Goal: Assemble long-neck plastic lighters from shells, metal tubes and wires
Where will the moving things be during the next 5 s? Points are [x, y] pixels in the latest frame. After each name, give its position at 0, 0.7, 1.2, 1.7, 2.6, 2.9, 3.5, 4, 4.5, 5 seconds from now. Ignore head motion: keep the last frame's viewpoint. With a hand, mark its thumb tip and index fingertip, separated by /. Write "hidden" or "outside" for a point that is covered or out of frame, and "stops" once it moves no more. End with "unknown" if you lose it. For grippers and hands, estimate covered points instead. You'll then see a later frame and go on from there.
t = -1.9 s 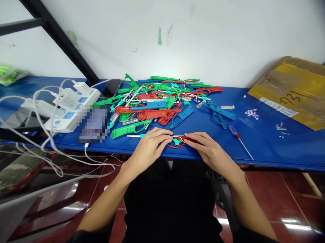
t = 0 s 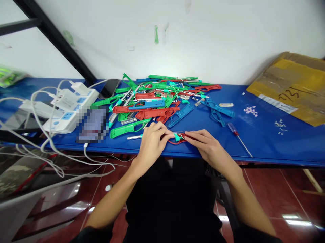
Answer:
red lighter shell with metal tube, wires and teal trigger: [176, 138] [175, 138] [176, 137] [174, 135] [172, 136] [171, 136] [169, 136] [168, 137] [171, 137] [173, 136]
left hand: [173, 134]/[174, 137] [174, 134]/[172, 137] [172, 134]/[173, 137] [172, 145]/[171, 131] [160, 138]/[165, 133] [158, 139]/[164, 134] [159, 139]/[164, 134] [157, 138]/[163, 136] [159, 139]/[163, 134] [159, 138]/[170, 132]
right hand: [194, 143]/[180, 139] [181, 142]/[171, 133] [181, 143]/[174, 135] [181, 142]/[175, 127] [176, 132]/[177, 135] [177, 133]/[173, 133] [169, 141]/[166, 136] [172, 145]/[166, 134] [181, 136]/[174, 133] [180, 137]/[176, 135]

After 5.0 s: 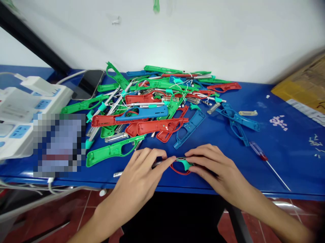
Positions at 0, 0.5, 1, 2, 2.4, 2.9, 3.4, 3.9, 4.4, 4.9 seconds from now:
left hand: [160, 166]/[177, 158] [163, 165]/[175, 157] [158, 164]/[174, 156] [159, 166]/[174, 154] [162, 166]/[170, 165] [166, 167]/[171, 163] [165, 168]/[170, 162] [165, 166]/[171, 162] [164, 167]/[173, 164] [159, 168]/[176, 159]
right hand: [192, 169]/[185, 163] [187, 161]/[184, 165] [189, 159]/[189, 162] [193, 177]/[187, 163] [195, 175]/[187, 164] [195, 176]/[186, 164] [194, 177]/[187, 164] [197, 177]/[188, 166] stops

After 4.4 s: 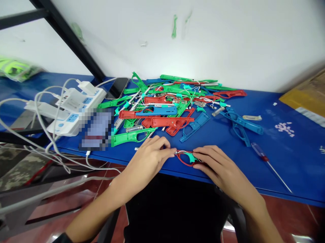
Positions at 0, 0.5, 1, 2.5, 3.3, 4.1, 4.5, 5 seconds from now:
red lighter shell with metal tube, wires and teal trigger: [185, 157] [186, 159] [187, 158] [186, 156] [185, 155] [193, 155] stops
clear lighter fuel cartridge: [218, 111] [218, 111] [218, 111] [218, 111] [217, 112] [221, 152] [216, 154] [212, 155]
left hand: [171, 154]/[179, 153] [167, 155]/[181, 149] [166, 155]/[182, 152] [166, 155]/[182, 151] [171, 154]/[180, 141] [196, 151]/[199, 149] [197, 151]/[198, 152] [196, 151]/[197, 153]
right hand: [197, 166]/[191, 155] [197, 166]/[191, 156] [199, 164]/[197, 156] [197, 165]/[192, 154] [221, 117]/[213, 115] [223, 156]/[223, 151] [220, 157]/[217, 153] [217, 159]/[213, 153]

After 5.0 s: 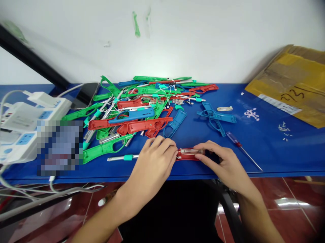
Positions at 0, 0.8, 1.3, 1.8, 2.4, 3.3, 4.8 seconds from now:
red lighter shell with metal tube, wires and teal trigger: [175, 155] [173, 160] [163, 162] [162, 166] [157, 169] [166, 161] [166, 161]
clear lighter fuel cartridge: [192, 151] [260, 131] [256, 120] [252, 123] [243, 128] [200, 167] [195, 158]
left hand: [176, 150]/[177, 152] [179, 146]/[184, 139] [147, 159]/[153, 160] [172, 160]/[177, 160] [188, 173]/[186, 159] [178, 164]/[179, 167] [179, 161]/[183, 160]
right hand: [196, 154]/[192, 149] [251, 129]/[261, 131] [246, 113]/[245, 114] unknown

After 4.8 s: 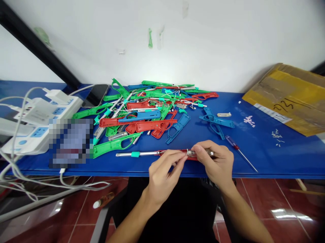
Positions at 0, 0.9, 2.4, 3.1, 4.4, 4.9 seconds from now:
clear lighter fuel cartridge: [200, 154] [200, 154] [201, 154] [194, 153] stops
left hand: [183, 158]/[188, 157] [182, 157]/[187, 156] [177, 154]/[180, 152] [178, 152]/[180, 153] stops
right hand: [193, 145]/[192, 152] [192, 146]/[191, 152] [197, 156]/[193, 151] [191, 156]/[186, 151] stops

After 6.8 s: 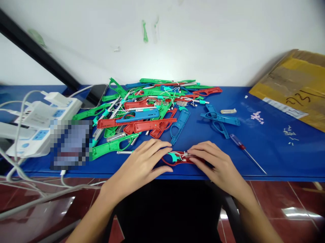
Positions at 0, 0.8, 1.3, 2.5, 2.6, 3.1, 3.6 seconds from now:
left hand: [172, 170]/[174, 149] [172, 164]/[174, 153] [172, 163]/[174, 153] [160, 164]/[162, 147] [156, 164]/[160, 150] [154, 156]/[159, 156] [154, 156]/[160, 155]
right hand: [191, 159]/[187, 153] [192, 157]/[185, 152] [194, 156]/[184, 151] [188, 170]/[183, 148] [188, 172]/[183, 149] [191, 171]/[184, 149] [201, 158]/[190, 156]

